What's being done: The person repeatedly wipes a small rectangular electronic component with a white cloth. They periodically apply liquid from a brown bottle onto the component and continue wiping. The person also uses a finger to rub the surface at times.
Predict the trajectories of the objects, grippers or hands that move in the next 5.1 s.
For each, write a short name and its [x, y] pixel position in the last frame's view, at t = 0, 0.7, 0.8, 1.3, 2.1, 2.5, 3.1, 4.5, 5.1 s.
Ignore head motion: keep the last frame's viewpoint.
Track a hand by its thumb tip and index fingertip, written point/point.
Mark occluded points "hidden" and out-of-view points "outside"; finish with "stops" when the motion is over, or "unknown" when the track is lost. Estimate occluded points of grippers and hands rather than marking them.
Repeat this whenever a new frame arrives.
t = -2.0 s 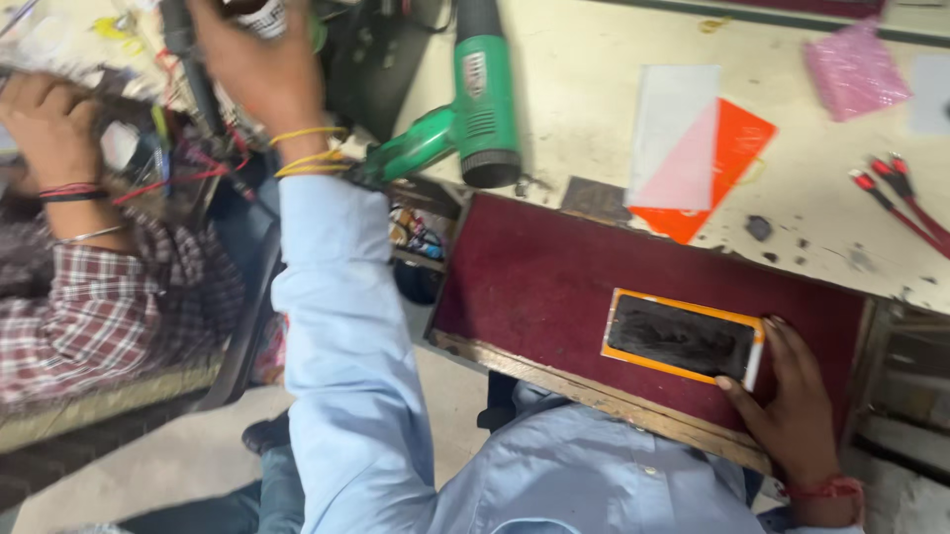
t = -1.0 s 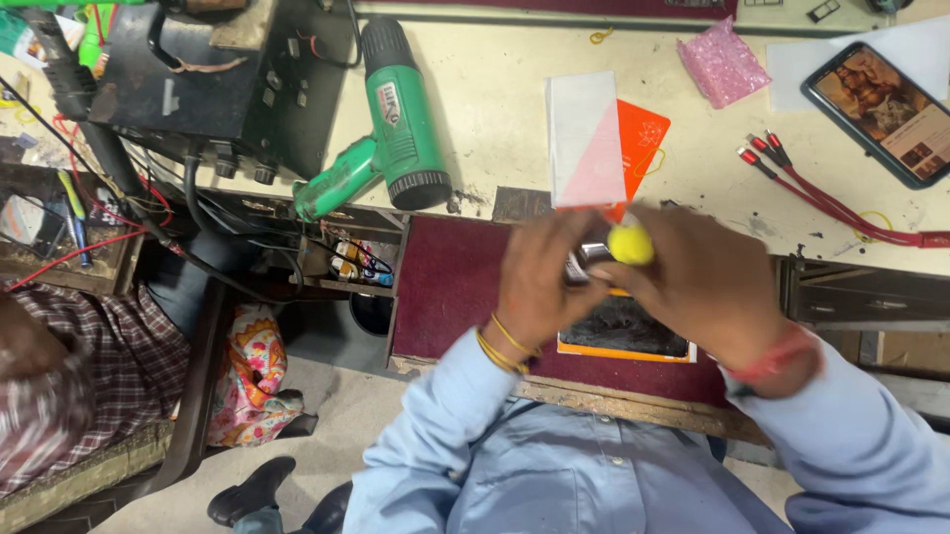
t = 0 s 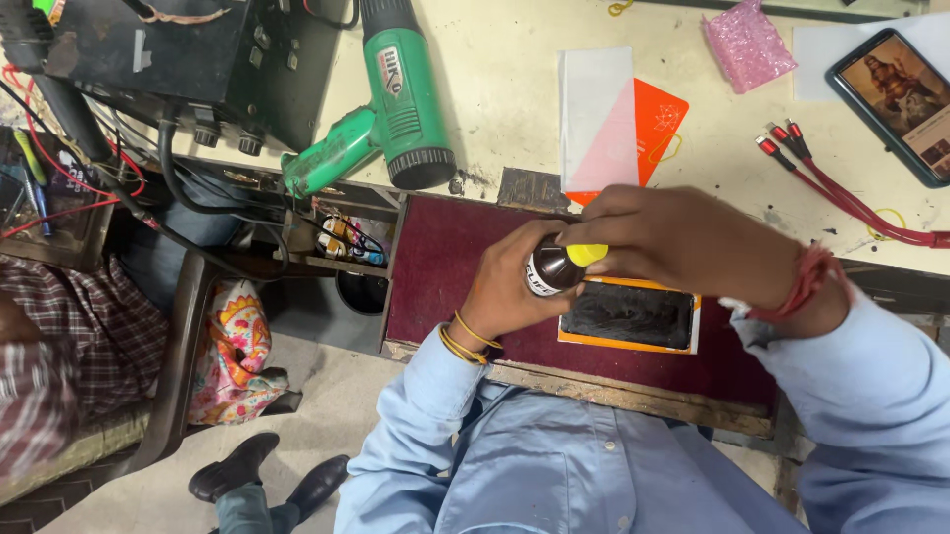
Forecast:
brown bottle with white label: [554, 267] [524, 277] [523, 278] [497, 292] [597, 299] [612, 309] [614, 309] [465, 77] [480, 80]
yellow bottle cap: [586, 254] [664, 121] [670, 105] [685, 114] stops
small white cloth: [575, 250] [575, 250] [575, 250] [576, 252] [742, 329] [728, 338] [726, 340] [706, 341] [732, 344]
left hand: [581, 288]/[565, 228] [554, 302]/[543, 251] [553, 303]/[541, 253] [534, 315]/[503, 260] [579, 295]/[603, 269] [602, 307]/[630, 280] [613, 313]/[644, 287] [505, 85]/[425, 33] [578, 349]/[575, 276]
right hand: [586, 270]/[562, 240] [648, 152]/[666, 113] [647, 126]/[671, 94] [604, 253]/[596, 238] [750, 339]/[761, 340] [732, 347]/[745, 343] [728, 348]/[738, 344] [697, 351]/[720, 343] [610, 368]/[632, 315]

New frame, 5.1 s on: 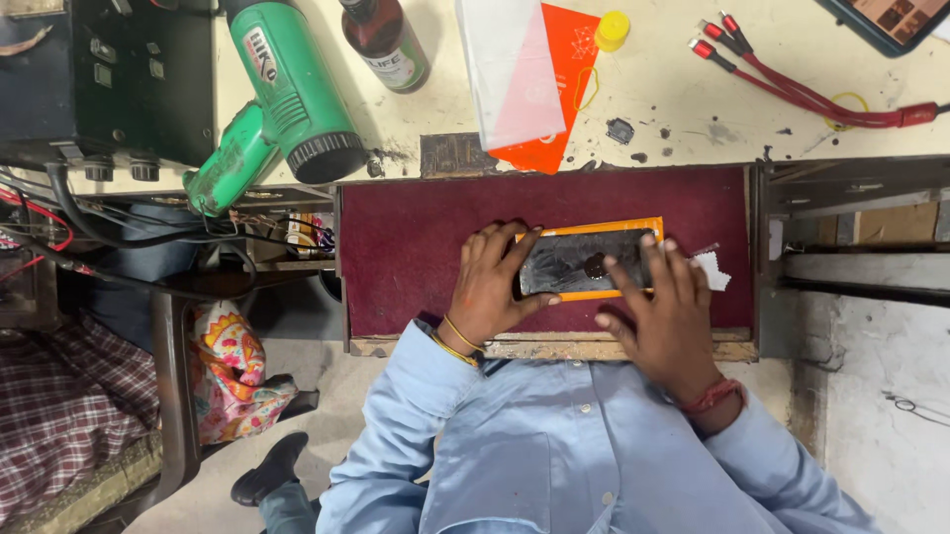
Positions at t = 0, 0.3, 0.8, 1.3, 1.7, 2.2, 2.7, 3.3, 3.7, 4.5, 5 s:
small white cloth: [711, 271] [711, 271] [711, 271] [711, 271] [711, 271] [711, 271] [719, 268] [660, 258] [629, 255] [611, 246] [613, 243]
right hand: [591, 314]/[604, 256] [589, 304]/[602, 248] [583, 299]/[593, 241] [575, 297]/[585, 242] [583, 287]/[594, 235] [570, 298]/[578, 245] [613, 297]/[629, 252] [666, 263]/[670, 252] [607, 291]/[615, 249] [574, 305]/[593, 241] [573, 297]/[593, 235]

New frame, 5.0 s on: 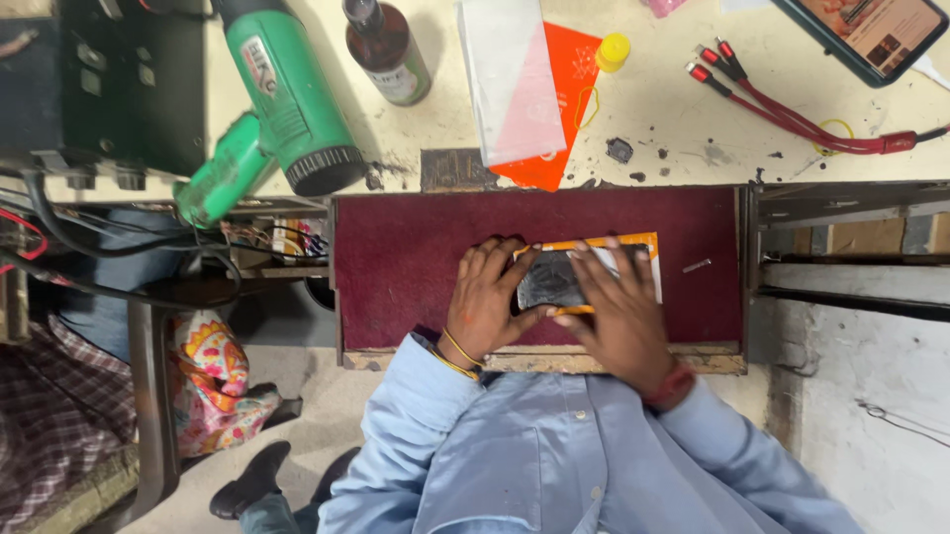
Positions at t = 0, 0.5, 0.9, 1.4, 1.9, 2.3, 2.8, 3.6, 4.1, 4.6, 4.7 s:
small white cloth: [606, 261] [616, 252] [604, 269] [597, 253] [566, 276] [568, 285] [597, 250] [563, 248] [578, 253] [605, 260] [581, 259]
right hand: [565, 313]/[584, 252] [569, 316]/[589, 253] [605, 330]/[615, 268] [578, 336]/[593, 269] [564, 364]/[561, 298] [576, 355]/[573, 288] [576, 335]/[581, 265] [570, 339]/[570, 271] [592, 322]/[603, 258] [578, 347]/[591, 275] [571, 350]/[575, 279]

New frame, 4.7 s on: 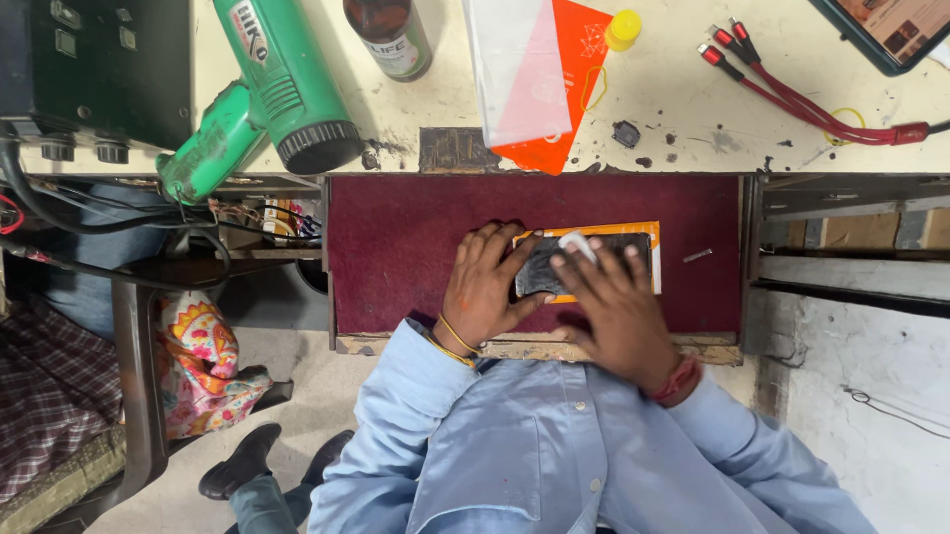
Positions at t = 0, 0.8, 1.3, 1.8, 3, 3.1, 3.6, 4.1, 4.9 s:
small white cloth: [577, 246] [600, 259] [559, 278] [595, 234] [601, 282] [616, 269] [657, 254] [632, 272] [668, 272]
left hand: [548, 299]/[537, 233] [549, 300]/[538, 234] [544, 297]/[537, 233] [546, 299]/[536, 233] [548, 301]/[537, 234] [548, 299]/[537, 233] [550, 299]/[537, 233] [548, 301]/[535, 231] [436, 56]/[357, 6]
right hand: [565, 336]/[570, 266] [573, 333]/[584, 263] [562, 348]/[572, 272] [561, 323]/[574, 251] [613, 294]/[612, 281] [623, 279]/[619, 274] [666, 255]/[672, 250] [626, 278]/[632, 267] [668, 265]/[681, 269]

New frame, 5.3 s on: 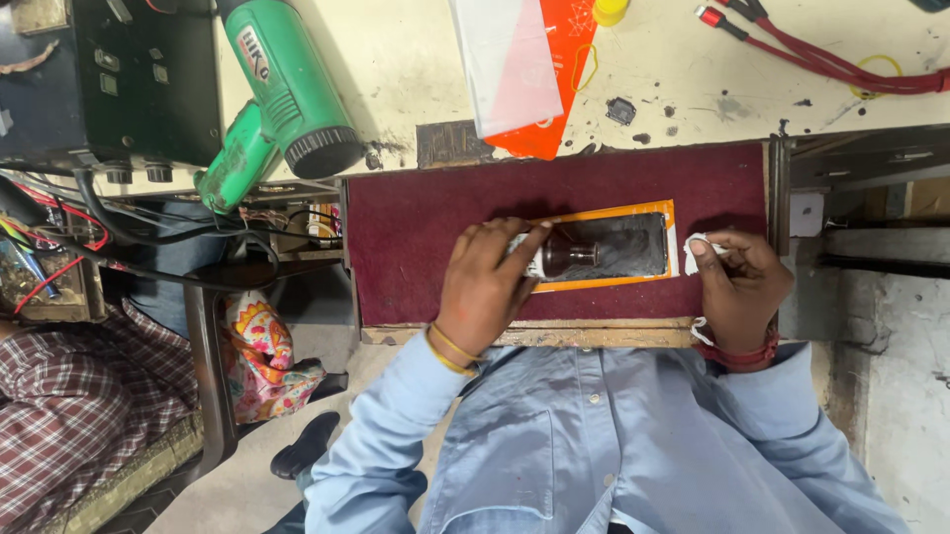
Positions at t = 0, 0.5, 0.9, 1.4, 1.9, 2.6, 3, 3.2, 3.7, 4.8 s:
brown bottle with white label: [546, 252] [562, 242] [567, 235] [562, 232] [562, 231] [560, 233] [538, 221] [428, 118] [365, 41] [365, 41]
small white cloth: [698, 251] [704, 231] [696, 231] [693, 233] [692, 233] [695, 233] [694, 231] [695, 230] [693, 261] [610, 273]
left hand: [530, 273]/[544, 221] [550, 250]/[573, 216] [565, 253]/[592, 215] [576, 256]/[606, 220] [571, 256]/[601, 219] [563, 253]/[592, 219] [537, 243]/[534, 185] [470, 140]/[407, 78] [434, 94]/[322, 76] [562, 292]/[546, 227]
right hand: [695, 242]/[709, 238] [698, 241]/[707, 223] [696, 236]/[704, 223] [695, 236]/[702, 223] [694, 238]/[702, 223] [695, 235]/[702, 222] [693, 236]/[704, 218] [694, 236]/[707, 214] [688, 267]/[697, 244] [611, 269]/[610, 258]

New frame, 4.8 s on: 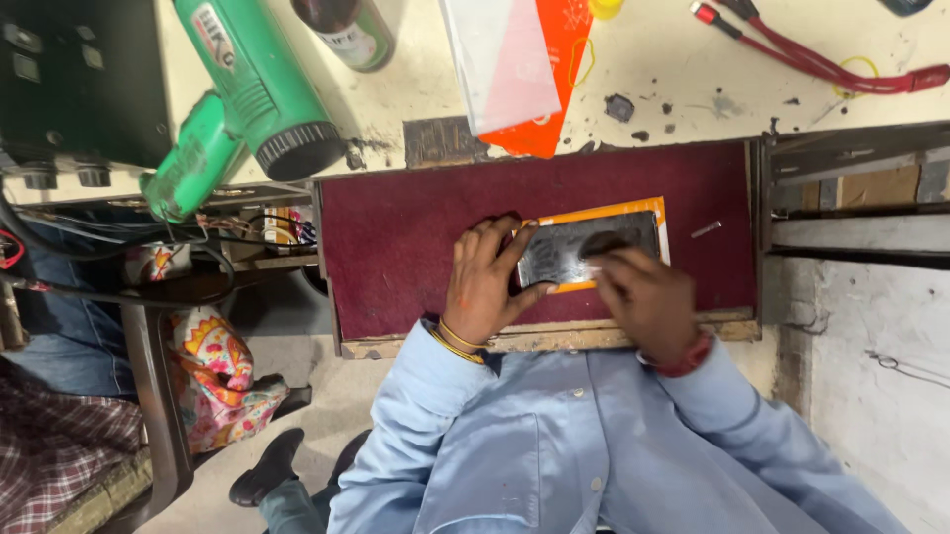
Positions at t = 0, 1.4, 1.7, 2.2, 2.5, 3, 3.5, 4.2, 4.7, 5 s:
small white cloth: [597, 268] [607, 256] [597, 260] [598, 256] [595, 238] [604, 229] [552, 236] [573, 218] [609, 206] [592, 257]
left hand: [549, 290]/[532, 224] [548, 288]/[531, 224] [549, 290]/[532, 226] [551, 291]/[532, 225] [550, 288]/[533, 224] [553, 289]/[534, 225] [552, 289]/[535, 224] [561, 264]/[547, 201] [560, 265]/[545, 202] [548, 283]/[532, 218]
right hand: [597, 265]/[595, 253] [608, 257]/[607, 245] [607, 266]/[606, 253] [607, 265]/[608, 252] [604, 244]/[606, 234] [595, 227]/[594, 215] [565, 237]/[566, 229] [571, 208]/[578, 196] [585, 206]/[588, 195] [592, 258]/[591, 250]

